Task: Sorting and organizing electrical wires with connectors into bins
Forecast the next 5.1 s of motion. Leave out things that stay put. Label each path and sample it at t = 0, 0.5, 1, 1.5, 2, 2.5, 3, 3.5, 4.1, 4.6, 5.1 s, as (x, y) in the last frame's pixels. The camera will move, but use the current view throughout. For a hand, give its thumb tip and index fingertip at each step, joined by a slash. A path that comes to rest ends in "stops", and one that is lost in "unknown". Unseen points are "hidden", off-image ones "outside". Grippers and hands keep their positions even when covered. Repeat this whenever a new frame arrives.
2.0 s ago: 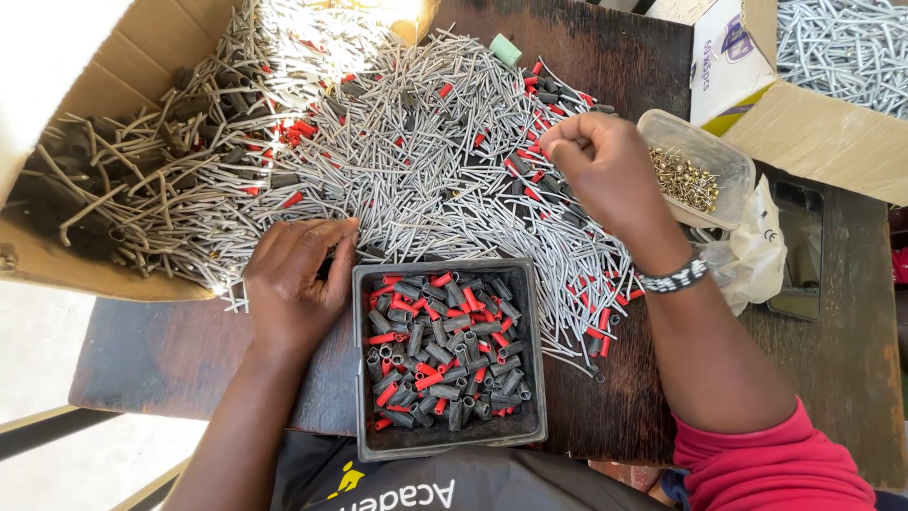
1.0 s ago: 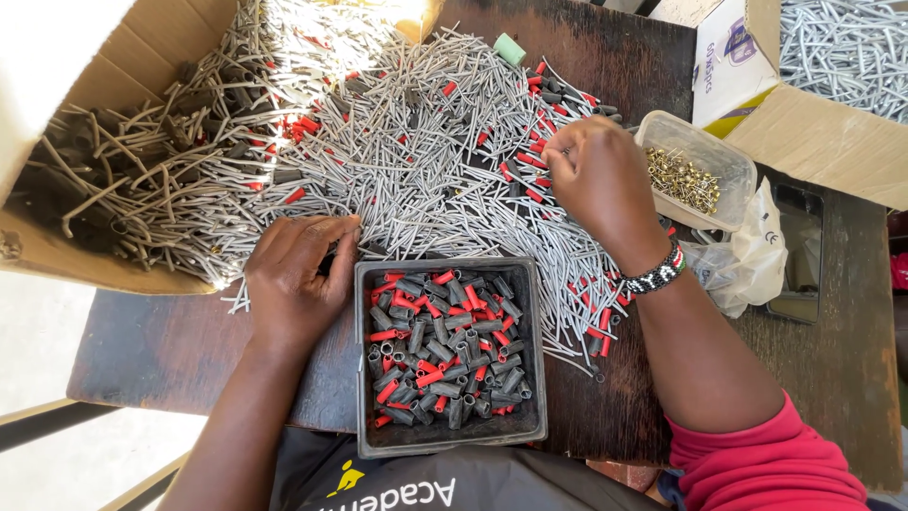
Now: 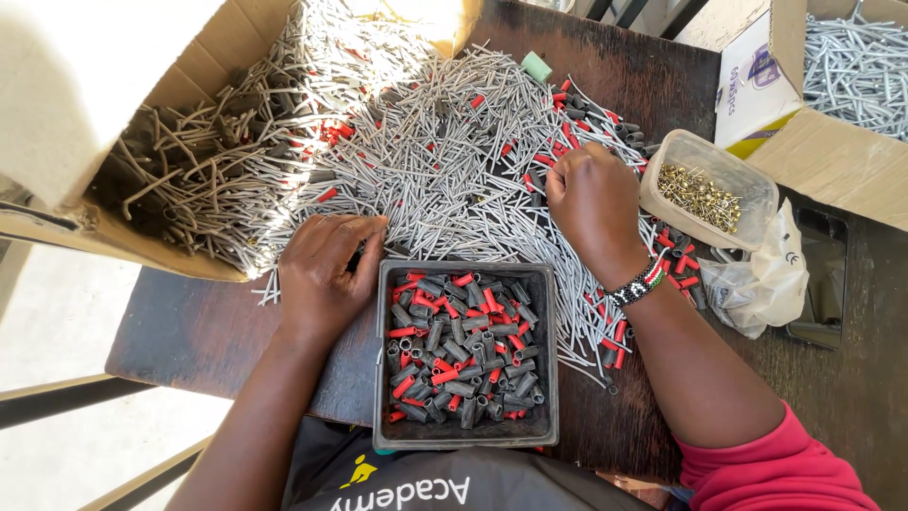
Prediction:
handful of small brass connector pins: hidden hidden hidden hidden hidden hidden hidden hidden (548, 146) (555, 173) (562, 198)
left hand: (378, 225)/(383, 221) (379, 226)/(385, 221) (379, 226)/(384, 221) (403, 176)/(399, 152) (438, 151)/(415, 127) (461, 185)/(444, 157) (489, 75)/(484, 49) (473, 73)/(454, 67) (541, 141)/(532, 151) (473, 118)/(472, 117) (368, 100)/(367, 91)
right hand: (556, 177)/(560, 184) (544, 176)/(548, 183) (553, 171)/(560, 173) (568, 183)/(551, 161) (553, 181)/(541, 170) (544, 182)/(536, 174) (550, 171)/(544, 174) (557, 168)/(550, 173) (543, 160)/(545, 148) (552, 169)/(550, 161) (563, 186)/(545, 167)

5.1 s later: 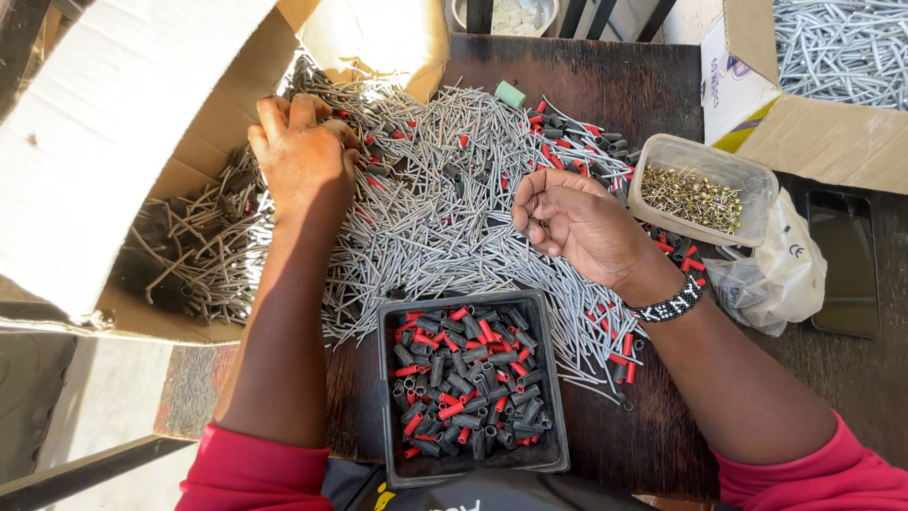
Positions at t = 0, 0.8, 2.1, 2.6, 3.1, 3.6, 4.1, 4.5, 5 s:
handful of small brass connector pins: (539, 224) (529, 238) stops
left hand: (352, 156)/(349, 148) (519, 221)/(506, 220) (363, 152)/(342, 157) (337, 159)/(338, 172) (484, 220)/(479, 224) (390, 204)/(389, 210) (327, 200)/(328, 203) (329, 203)/(326, 206) (318, 206)/(311, 200)
right hand: (538, 213)/(518, 197) (517, 191)/(499, 208) (505, 214)/(500, 222) (505, 213)/(499, 215) (497, 210)/(496, 213) (508, 209)/(506, 211) (504, 216)/(494, 210) stops

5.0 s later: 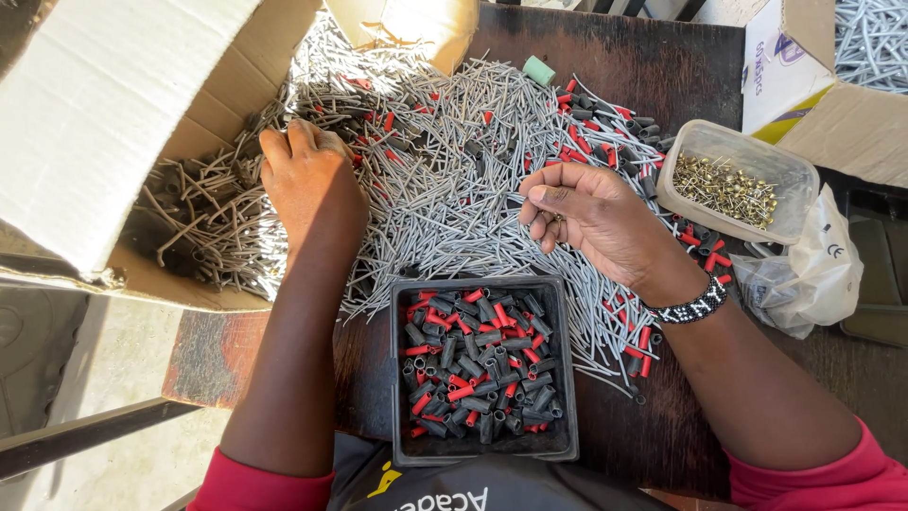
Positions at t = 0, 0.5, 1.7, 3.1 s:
handful of small brass connector pins: (555, 217) (545, 220) (539, 228) (546, 226)
left hand: (335, 177)/(328, 170) (434, 174)/(424, 183) (338, 178)/(318, 187) (481, 170)/(484, 168)
right hand: (533, 194)/(523, 189) (531, 191)/(515, 197) (526, 202)/(513, 204) (533, 188)/(513, 205)

